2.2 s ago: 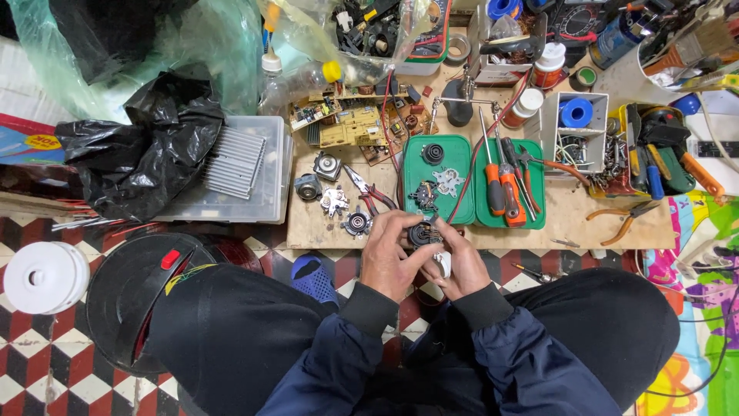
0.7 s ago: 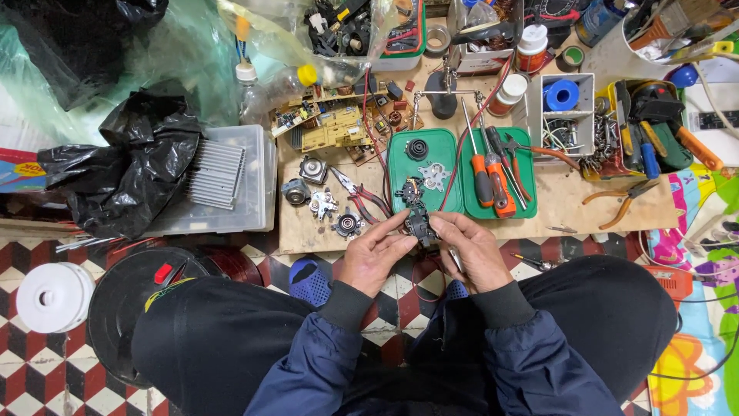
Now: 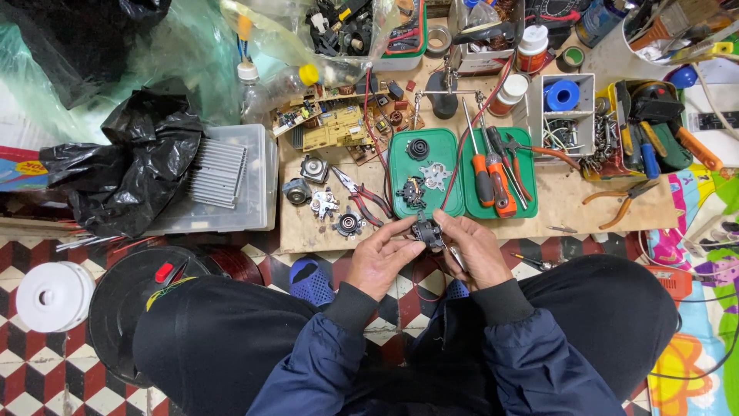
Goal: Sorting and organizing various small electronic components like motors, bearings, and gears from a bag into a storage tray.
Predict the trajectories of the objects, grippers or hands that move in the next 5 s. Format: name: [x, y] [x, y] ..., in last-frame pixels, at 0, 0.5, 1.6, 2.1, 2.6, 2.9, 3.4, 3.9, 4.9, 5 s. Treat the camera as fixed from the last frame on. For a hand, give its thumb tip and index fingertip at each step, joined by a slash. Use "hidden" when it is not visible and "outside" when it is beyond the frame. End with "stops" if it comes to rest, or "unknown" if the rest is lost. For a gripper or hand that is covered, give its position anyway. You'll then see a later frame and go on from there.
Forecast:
black kettle thermostat with metal plate: [430, 235] [431, 236] [415, 222] [412, 220] [417, 223] [416, 225] [415, 227] [417, 227] [441, 133] [432, 136]
round black ringed connector: hidden hidden hidden hidden hidden hidden [405, 228] [406, 228] [380, 213] [379, 212]
left hand: [422, 246]/[414, 216] [425, 247]/[420, 218] [401, 226]/[403, 217] [392, 227]/[398, 217] [395, 226]/[400, 213] [399, 226]/[403, 214] [397, 224]/[401, 211] [404, 230]/[402, 207] [370, 207]/[372, 201] [368, 207]/[372, 201]
right hand: [438, 214]/[448, 238] [441, 213]/[453, 239] [434, 222]/[431, 224] [439, 224]/[430, 219] [442, 218]/[439, 211] [421, 239]/[425, 215] [421, 247]/[427, 222] [422, 242]/[426, 217] [438, 150]/[455, 127] [430, 145]/[442, 124]

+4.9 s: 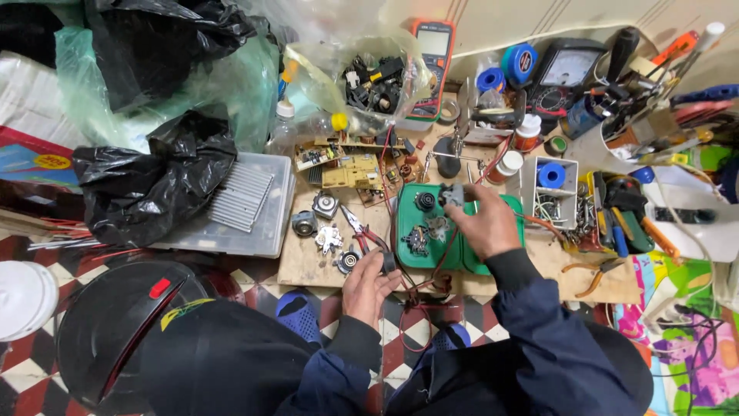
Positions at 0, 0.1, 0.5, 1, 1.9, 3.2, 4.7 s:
black kettle thermostat with metal plate: [451, 195] [441, 197] [428, 197] stops
round white ringed connector: hidden hidden hidden hidden hidden [547, 227] [521, 203]
right hand: [449, 211]/[464, 192] [440, 205]/[451, 187] [433, 208]/[442, 191] [432, 209]/[443, 196] [435, 211]/[445, 194] [546, 180]/[520, 204] [523, 219]/[512, 191]

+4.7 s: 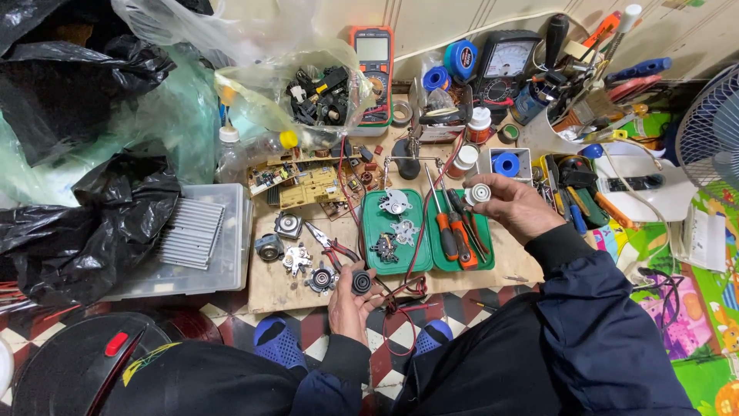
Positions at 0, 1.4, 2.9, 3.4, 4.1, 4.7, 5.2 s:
black kettle thermostat with metal plate: [395, 202] [395, 202] [395, 202] [395, 202] [388, 196] [383, 213] [399, 283]
round black ringed connector: hidden hidden hidden hidden hidden [375, 218] [385, 286]
left hand: [343, 270]/[362, 263] [345, 271]/[364, 264] [345, 270]/[364, 262] [345, 265]/[361, 260] [342, 268]/[351, 263] [334, 277]/[340, 256] [390, 304]/[377, 277]
right hand: [483, 209]/[469, 183] [484, 205]/[474, 181] [485, 203]/[477, 177] [494, 176]/[484, 168] [380, 211]/[394, 178] [382, 227]/[399, 199] [404, 299]/[394, 280]

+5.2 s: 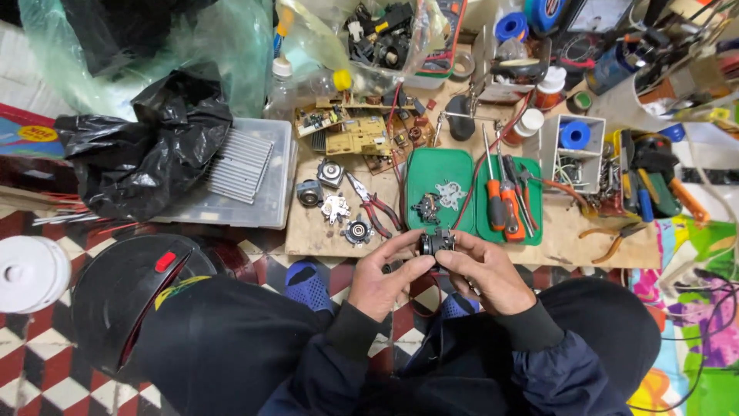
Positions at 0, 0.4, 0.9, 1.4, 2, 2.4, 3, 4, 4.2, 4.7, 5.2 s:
black kettle thermostat with metal plate: [441, 243] [438, 264] [432, 269] [441, 268] [453, 264] [457, 266] [438, 263] [431, 266] [430, 265] stops
round black ringed connector: hidden hidden hidden hidden [395, 304] [397, 302] hidden [386, 288] [386, 289] [388, 288] [386, 283]
round black ringed connector: [426, 244] [423, 261] [419, 266] [420, 267] [421, 262] [424, 263] [419, 262] [418, 264] [417, 264] stops
round white ringed connector: hidden [473, 311] hidden hidden [484, 304] [486, 303] hidden [466, 311] [466, 310] [464, 307] [468, 279]
left hand: [429, 261]/[418, 234] [426, 276]/[411, 251] [423, 282]/[409, 256] [417, 278]/[404, 255] [407, 268]/[413, 254] [405, 266]/[416, 252] [417, 275]/[406, 251] [426, 282]/[411, 250] [427, 280]/[410, 250] [427, 278]/[408, 250] [425, 275]/[405, 248]
right hand: [444, 259]/[435, 240] [454, 273]/[447, 247] [446, 277]/[442, 258] [455, 274]/[450, 257] [475, 256]/[457, 262] [481, 254]/[463, 268] [453, 272]/[449, 253] [446, 273]/[440, 248] [445, 272]/[437, 248] stops

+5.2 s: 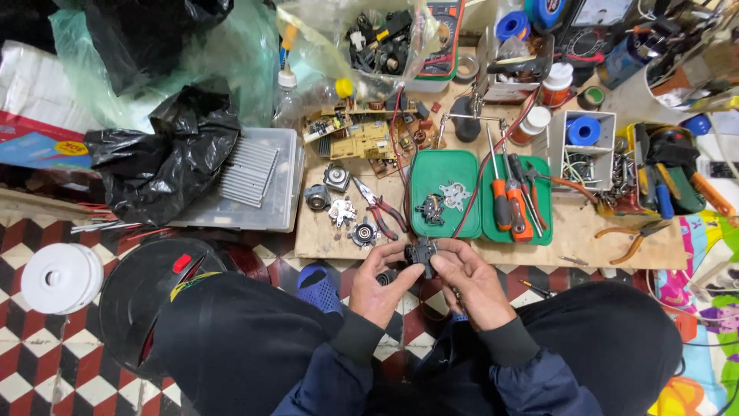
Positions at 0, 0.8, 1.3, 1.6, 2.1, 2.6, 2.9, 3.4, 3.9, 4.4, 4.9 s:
black kettle thermostat with metal plate: [424, 255] [442, 171] [440, 157] [433, 156] stops
round black ringed connector: [385, 277] hidden hidden [395, 223] [385, 236] [337, 255] hidden hidden hidden [374, 263] [376, 260]
round black ringed connector: [411, 254] [430, 169] hidden hidden hidden hidden hidden hidden hidden hidden hidden
round white ringed connector: [465, 272] [469, 229] [497, 239] [499, 242] [459, 259] [422, 274] [400, 283] [401, 259] [421, 262] [411, 276] [409, 276]
left hand: [422, 268]/[404, 243] [446, 181]/[434, 157] [433, 168]/[445, 140] [400, 192]/[390, 199] [402, 239]/[384, 222] [349, 246]/[332, 252] [337, 254]/[328, 256] [364, 253]/[374, 260] [370, 264]/[367, 252] [392, 258]/[374, 246] [393, 258]/[379, 243]
right hand: [439, 262]/[436, 245] [478, 177]/[463, 176] [513, 199]/[499, 194] [515, 200]/[495, 198] [465, 224]/[457, 225] [413, 252]/[411, 262] [392, 246]/[382, 251] [408, 247]/[394, 238] [428, 241]/[410, 244] [405, 257]/[401, 252] [401, 261]/[397, 252]

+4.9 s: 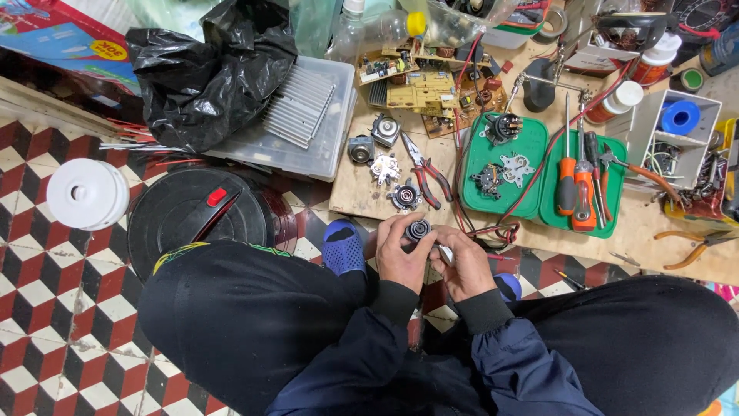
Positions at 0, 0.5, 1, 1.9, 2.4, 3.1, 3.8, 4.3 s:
round black ringed connector: [417, 230] [417, 228] [417, 228] [414, 229] [405, 231] [355, 192] stops
round white ringed connector: [446, 253] [450, 246] [444, 242] [443, 237] [442, 233] [439, 229] [451, 229] [455, 219]
black kettle thermostat with ringed socket: [404, 196] [404, 196] [404, 196] [404, 196] [404, 196] [404, 196] [402, 198] [427, 214]
left hand: [436, 231]/[423, 213] [436, 233]/[419, 211] [432, 232]/[416, 212] [430, 231]/[414, 211] [418, 229]/[402, 216] [368, 196]/[345, 179] [416, 213]/[393, 188] [434, 230]/[420, 199]
right hand: [442, 235]/[437, 226] [456, 224]/[438, 225] [453, 228]/[444, 219] [451, 232]/[449, 220] [464, 222]/[448, 217] [441, 230]/[448, 215] [471, 225]/[459, 211] [464, 215]/[458, 200]

